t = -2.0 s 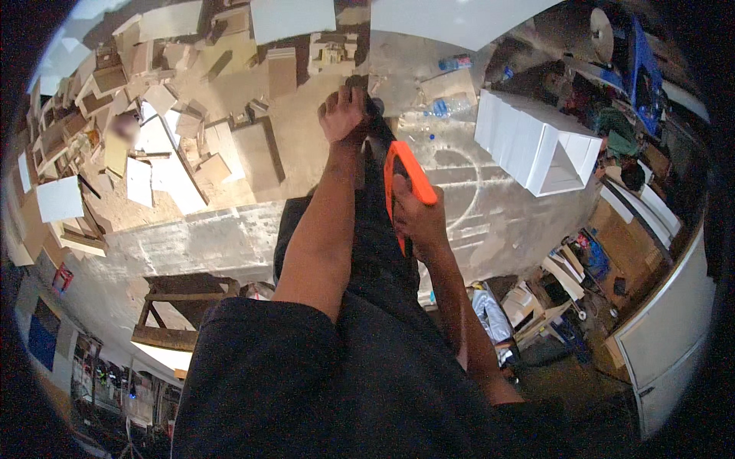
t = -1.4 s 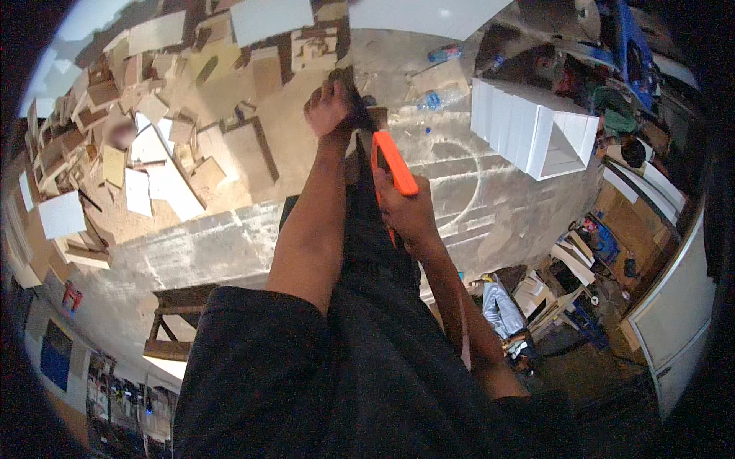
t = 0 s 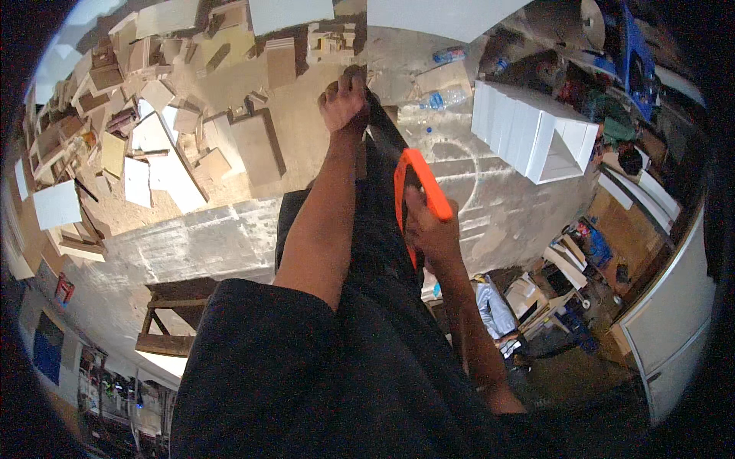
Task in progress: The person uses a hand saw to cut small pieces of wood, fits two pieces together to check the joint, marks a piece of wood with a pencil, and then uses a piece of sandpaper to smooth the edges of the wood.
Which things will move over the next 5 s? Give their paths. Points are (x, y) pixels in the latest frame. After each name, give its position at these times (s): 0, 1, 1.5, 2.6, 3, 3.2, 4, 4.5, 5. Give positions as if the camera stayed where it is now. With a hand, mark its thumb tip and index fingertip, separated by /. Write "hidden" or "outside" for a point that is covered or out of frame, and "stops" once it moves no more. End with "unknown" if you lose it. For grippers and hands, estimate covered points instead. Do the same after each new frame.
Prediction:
hand saw with orange handle: (405, 161) (390, 160) (411, 162) (474, 141) (482, 94) (479, 82) (452, 71) (454, 89) (498, 122)
thick plywood block: hidden hidden hidden hidden hidden hidden hidden (392, 104) (376, 158)
small brown wood offcut: (354, 76) (353, 75) (351, 72) (330, 126) stops
left hand: (359, 86)/(354, 75) (358, 88)/(354, 79) (354, 88)/(348, 80) (418, 152)/(413, 144) (401, 81)/(398, 76) (399, 52)/(399, 41) (397, 38)/(391, 28) (397, 110)/(393, 109) (385, 160)/(371, 158)
right hand: (405, 192)/(409, 206) (391, 168)/(394, 186) (410, 171)/(411, 185) (469, 153)/(464, 156) (475, 114)/(473, 121) (486, 108)/(481, 114) (485, 102)/(481, 101) (463, 118)/(463, 120) (491, 144)/(491, 144)

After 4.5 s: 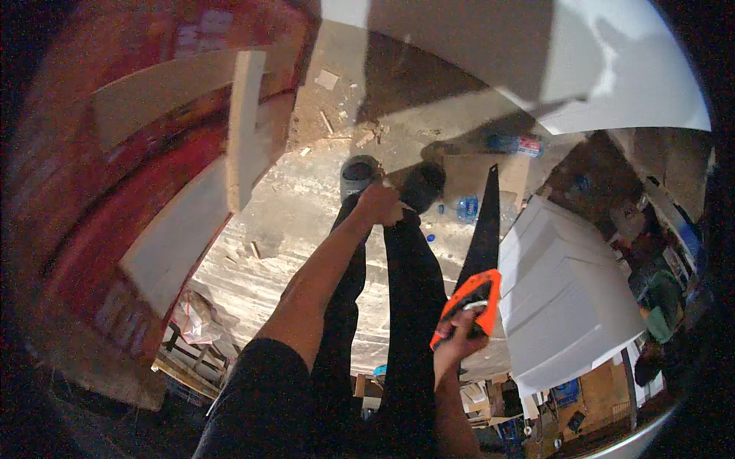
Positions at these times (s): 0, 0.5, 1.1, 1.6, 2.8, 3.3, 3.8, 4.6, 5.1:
hand saw with orange handle: (479, 273) (486, 425) hidden (63, 380) (21, 207) hidden hidden hidden hidden
thick plywood block: (390, 190) (276, 307) (155, 379) (125, 354) (26, 291) hidden hidden hidden hidden
left hand: (393, 205)/(388, 199) (289, 315)/(269, 303) (164, 392)/(147, 366) (127, 360)/(124, 348) unknown
right hand: (468, 310)/(467, 311) (464, 413)/(466, 406) outside (123, 428)/(114, 427) (34, 239)/(32, 234) (25, 239)/(22, 229) unknown

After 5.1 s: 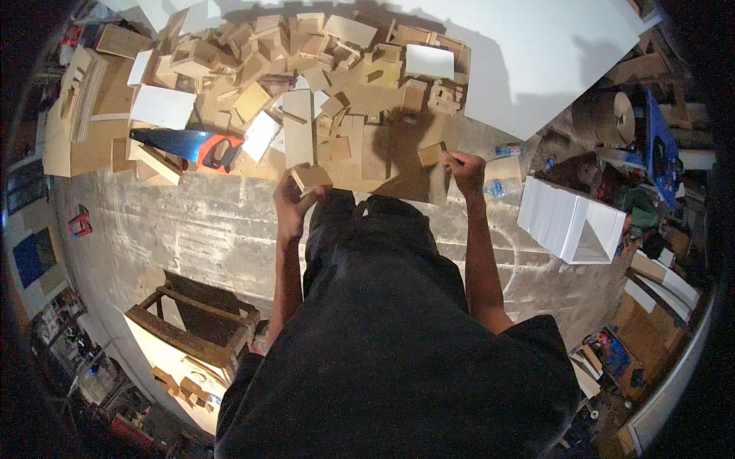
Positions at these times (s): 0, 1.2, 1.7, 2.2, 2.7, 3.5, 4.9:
thick plywood block: (310, 178) (250, 141) (239, 130) (267, 122) (274, 118) (308, 139) (335, 126)
thin small wood panel: (340, 149) (343, 147) (333, 132) (221, 115) (246, 106) (313, 116) (332, 100)
left hand: (321, 188)/(309, 167) (256, 154)/(250, 128) (239, 150)/(234, 112) (285, 146)/(259, 99) (291, 144)/(262, 94) (327, 170)/(304, 106) (362, 143)/(339, 110)
right hand: (444, 156)/(447, 154) (354, 149)/(353, 134) (329, 158)/(335, 127) (301, 153)/(306, 73) (318, 141)/(326, 69) (372, 68)/(340, 107) (376, 107)/(383, 101)

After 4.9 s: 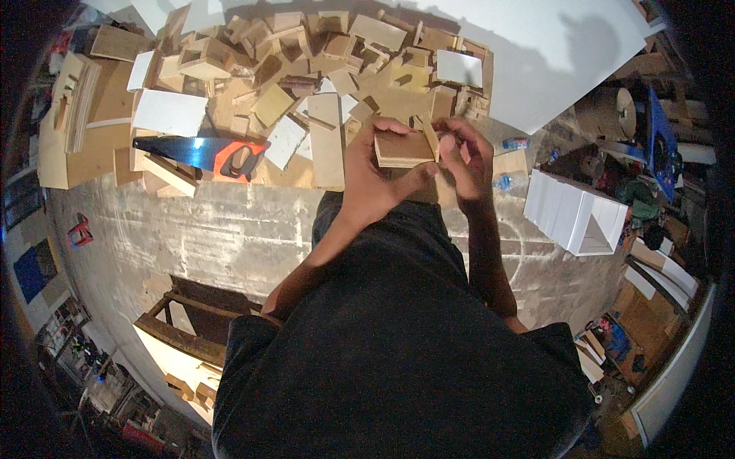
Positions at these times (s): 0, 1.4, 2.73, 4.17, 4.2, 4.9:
thick plywood block: (403, 149) (426, 159) (404, 177) (389, 154) (389, 154) (384, 160)
thin small wood panel: (431, 137) (462, 140) (502, 192) (460, 156) (461, 154) (480, 167)
left hand: (432, 169)/(405, 132) (447, 187)/(426, 130) (414, 191)/(411, 144) (384, 167)/(396, 132) (385, 168)/(395, 131) (419, 190)/(385, 137)
right hand: (444, 132)/(443, 122) (458, 181)/(461, 127) (441, 200)/(487, 156) (412, 185)/(442, 151) (413, 185)/(443, 150) (498, 184)/(445, 112)

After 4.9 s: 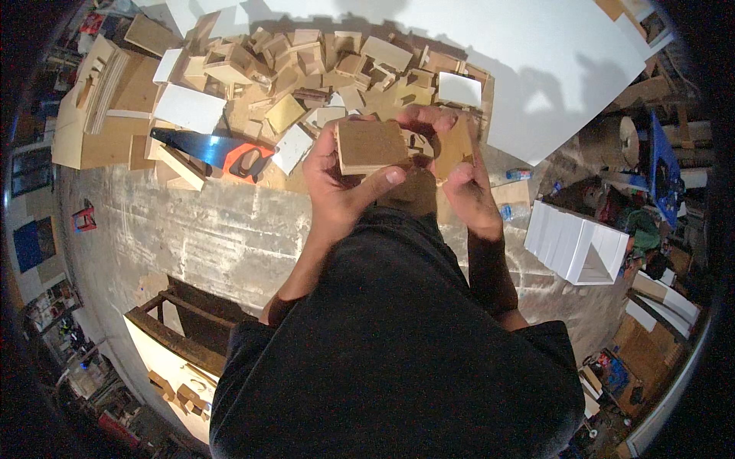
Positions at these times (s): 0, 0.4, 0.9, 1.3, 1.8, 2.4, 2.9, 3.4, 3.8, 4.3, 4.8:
thick plywood block: (371, 146) (407, 161) (400, 160) (409, 169) (410, 167) (391, 147) (388, 141) (391, 136) (394, 137) (392, 140) (388, 135)
thin small wood panel: (455, 149) (457, 154) (447, 146) (459, 153) (459, 146) (445, 133) (438, 118) (441, 116) (442, 116) (437, 117) (429, 118)
left hand: (401, 174)/(374, 127) (437, 197)/(411, 142) (432, 185)/(402, 142) (442, 197)/(405, 143) (447, 196)/(402, 132) (432, 174)/(386, 116) (425, 163)/(381, 116) (412, 157)/(389, 112) (417, 158)/(390, 115) (416, 156)/(391, 117) (411, 154)/(391, 121)
right hand: (468, 157)/(427, 107) (483, 210)/(430, 119) (497, 176)/(427, 97) (511, 197)/(431, 103) (515, 193)/(455, 116) (441, 184)/(445, 130) (459, 164)/(442, 122) (456, 153)/(442, 118) (454, 156)/(449, 122) (453, 155)/(445, 125) (445, 150)/(441, 127)

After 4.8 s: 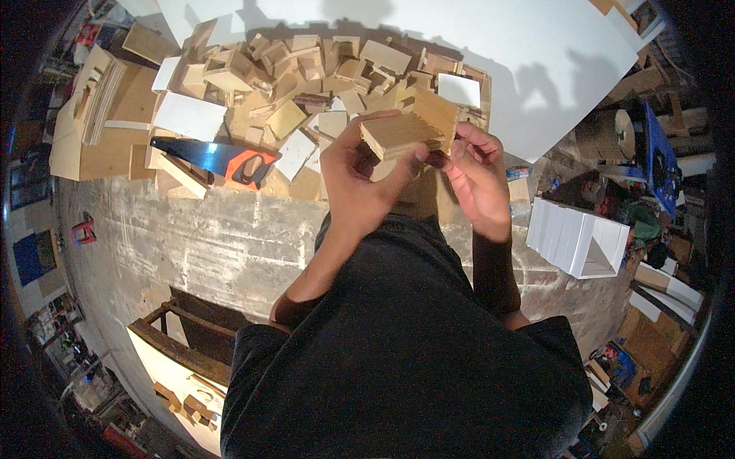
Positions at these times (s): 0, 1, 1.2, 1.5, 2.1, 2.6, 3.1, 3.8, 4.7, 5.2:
thick plywood block: (399, 134) (403, 139) (394, 137) (387, 140) (371, 180) (348, 191) (331, 162) (327, 159) (378, 186) (399, 184)
thin small wood panel: (435, 117) (435, 116) (419, 114) (406, 117) (374, 167) (353, 184) (346, 154) (352, 147) (415, 178) (434, 174)
left hand: (422, 152)/(400, 120) (425, 159)/(397, 113) (418, 152)/(388, 116) (409, 151)/(379, 124) (369, 194)/(358, 172) (343, 195)/(345, 188) (328, 169)/(330, 145) (325, 167)/(327, 146) (366, 197)/(380, 162) (389, 193)/(396, 156)
right hand: (452, 148)/(447, 126) (450, 159)/(436, 114) (423, 165)/(421, 115) (403, 165)/(410, 126) (376, 188)/(378, 177) (356, 202)/(360, 197) (350, 178)/(352, 165) (355, 175)/(357, 153) (403, 195)/(398, 171) (426, 190)/(422, 163)

